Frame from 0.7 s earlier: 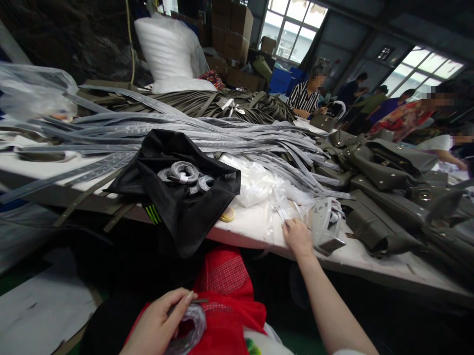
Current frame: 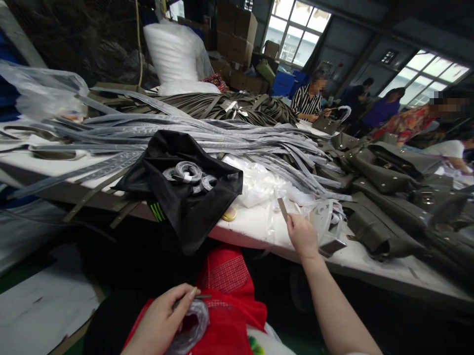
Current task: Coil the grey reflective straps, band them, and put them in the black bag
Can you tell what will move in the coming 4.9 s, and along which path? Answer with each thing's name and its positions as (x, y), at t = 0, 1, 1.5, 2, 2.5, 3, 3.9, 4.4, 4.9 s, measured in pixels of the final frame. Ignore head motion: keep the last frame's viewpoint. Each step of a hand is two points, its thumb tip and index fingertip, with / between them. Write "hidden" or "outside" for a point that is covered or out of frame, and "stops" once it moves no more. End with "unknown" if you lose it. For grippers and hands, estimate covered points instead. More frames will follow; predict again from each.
grey reflective strap: (190, 325) (190, 326) (188, 327) (189, 326) (189, 327) (174, 273) (175, 265) (169, 286) (180, 318)
white paper band: (284, 210) (255, 226) (255, 227) (255, 227) (260, 219) (182, 290) (145, 308) (144, 306) (163, 306)
left hand: (197, 289)/(199, 300) (198, 289)/(200, 300) (197, 290)/(199, 301) (197, 288)/(199, 301) (196, 291)/(200, 302) (163, 257)/(170, 252) (163, 265)/(169, 254) (164, 268)/(168, 261) (173, 295)/(184, 292)
right hand: (289, 219)/(288, 217) (262, 232)/(260, 233) (261, 233)/(260, 232) (262, 232)/(261, 233) (269, 225)/(266, 225) (206, 284)/(214, 288) (167, 276)/(175, 280) (189, 296)/(175, 275) (185, 286)/(186, 290)

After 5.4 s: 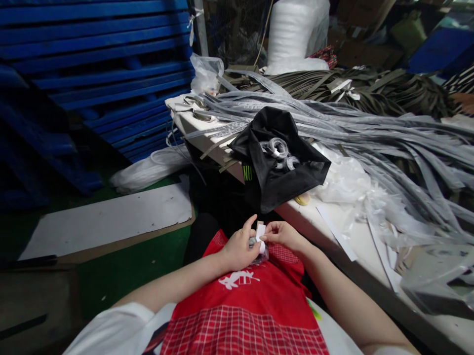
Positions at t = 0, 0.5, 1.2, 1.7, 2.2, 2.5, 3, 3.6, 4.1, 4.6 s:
grey reflective strap: (258, 253) (260, 255) (262, 234) (270, 235) (271, 232) (269, 228) (271, 230) (262, 219) (266, 215) (266, 210)
white paper band: (261, 236) (263, 242) (266, 228) (269, 231) (270, 228) (271, 226) (273, 231) (263, 219) (264, 217) (263, 213)
left hand: (258, 243)/(258, 215) (261, 252)/(263, 222) (269, 222)/(268, 224) (275, 225)/(271, 222) (276, 222)/(272, 218) (274, 219)/(274, 217) (273, 224)/(277, 220) (265, 215)/(264, 209) (259, 214)/(268, 211) (259, 211)/(265, 205)
right hand: (260, 238)/(266, 237) (263, 247)/(263, 247) (287, 240)/(276, 223) outside/(462, 297) (444, 303)/(429, 303) (424, 300)/(421, 308) (284, 230)/(276, 236) (266, 228)/(263, 237) (257, 216)/(257, 227) (265, 223)/(261, 220)

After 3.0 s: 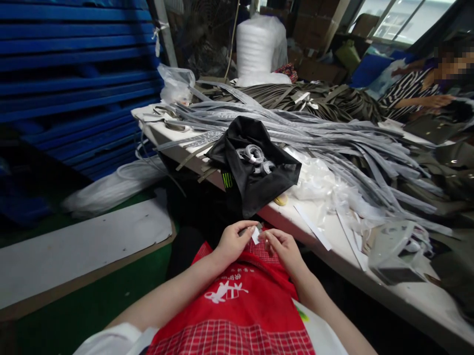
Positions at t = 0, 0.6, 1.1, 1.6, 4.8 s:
grey reflective strap: (252, 235) (244, 226) (247, 221) (247, 216) (268, 153)
white paper band: (256, 236) (245, 226) (244, 223) (243, 219) hidden
left hand: (254, 228)/(258, 224) (246, 221)/(245, 215) (238, 221)/(248, 216) (239, 218)/(245, 211) unknown
right hand: (265, 232)/(258, 240) (247, 234)/(246, 243) (237, 223)/(239, 234) (245, 229)/(242, 226) (205, 183)/(200, 180)

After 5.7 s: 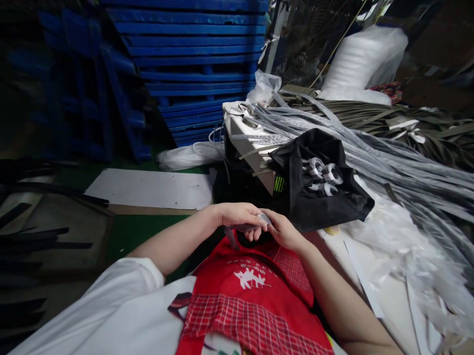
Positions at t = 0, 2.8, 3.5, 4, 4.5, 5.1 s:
grey reflective strap: (261, 220) hidden (254, 194) (268, 197) (263, 201) (259, 187)

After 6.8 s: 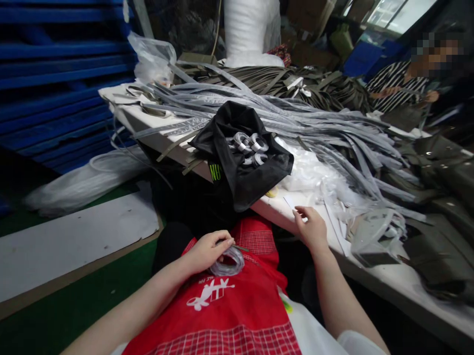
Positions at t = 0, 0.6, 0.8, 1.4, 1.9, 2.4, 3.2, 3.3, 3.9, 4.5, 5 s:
grey reflective strap: (227, 261) (229, 260) (226, 252) (225, 209) (230, 213) (231, 211) (223, 228) (223, 229) (228, 256) (234, 257) (238, 256)
white paper band: (293, 209) (295, 206) (300, 200) (241, 221) (229, 221) (236, 228) (228, 233) (228, 233) (236, 230) (238, 234) (242, 240)
left hand: (235, 241)/(231, 249) (240, 241)/(236, 249) (233, 231)/(232, 235) (229, 206)/(230, 199) (231, 213)/(233, 206) (225, 210)/(227, 203) (218, 213)/(220, 210) (219, 214)/(222, 212) (234, 239)/(234, 237) (237, 245)/(233, 229) (247, 254)/(245, 250)
right hand: (291, 214)/(291, 211) (301, 215)/(299, 217) (303, 209)/(301, 213) (244, 221)/(248, 232) (232, 219)/(229, 225) (230, 218)/(231, 224) (226, 265)/(223, 228) (229, 255)/(224, 227) (233, 236)/(238, 239) (236, 240)/(238, 238) (239, 244)/(243, 239)

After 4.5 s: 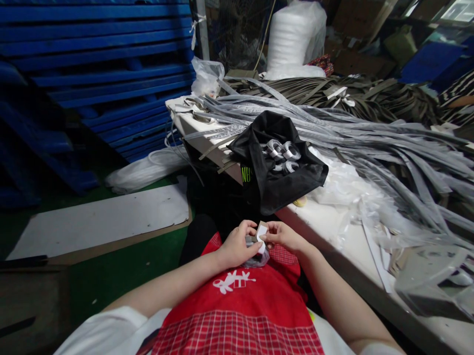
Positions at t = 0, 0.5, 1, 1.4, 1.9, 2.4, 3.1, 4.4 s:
grey reflective strap: (257, 254) (260, 255) (256, 230) (276, 231) (269, 229) (275, 229) (270, 219) (266, 200)
white paper band: (262, 235) (266, 241) (265, 223) (282, 226) (273, 223) (278, 228) (269, 218) hidden
left hand: (261, 244)/(259, 228) (270, 255)/(268, 251) (269, 214)/(269, 216) (285, 220)/(281, 216) (274, 219)/(274, 213) (284, 222)/(279, 217) (268, 210)/(269, 209) (255, 207)/(259, 200)
right hand: (261, 238)/(262, 238) (264, 243)/(267, 240) (277, 237)/(263, 217) (307, 243)/(307, 219) outside/(453, 297) (392, 283)/(380, 285) (271, 225)/(269, 233) (264, 203)/(260, 206)

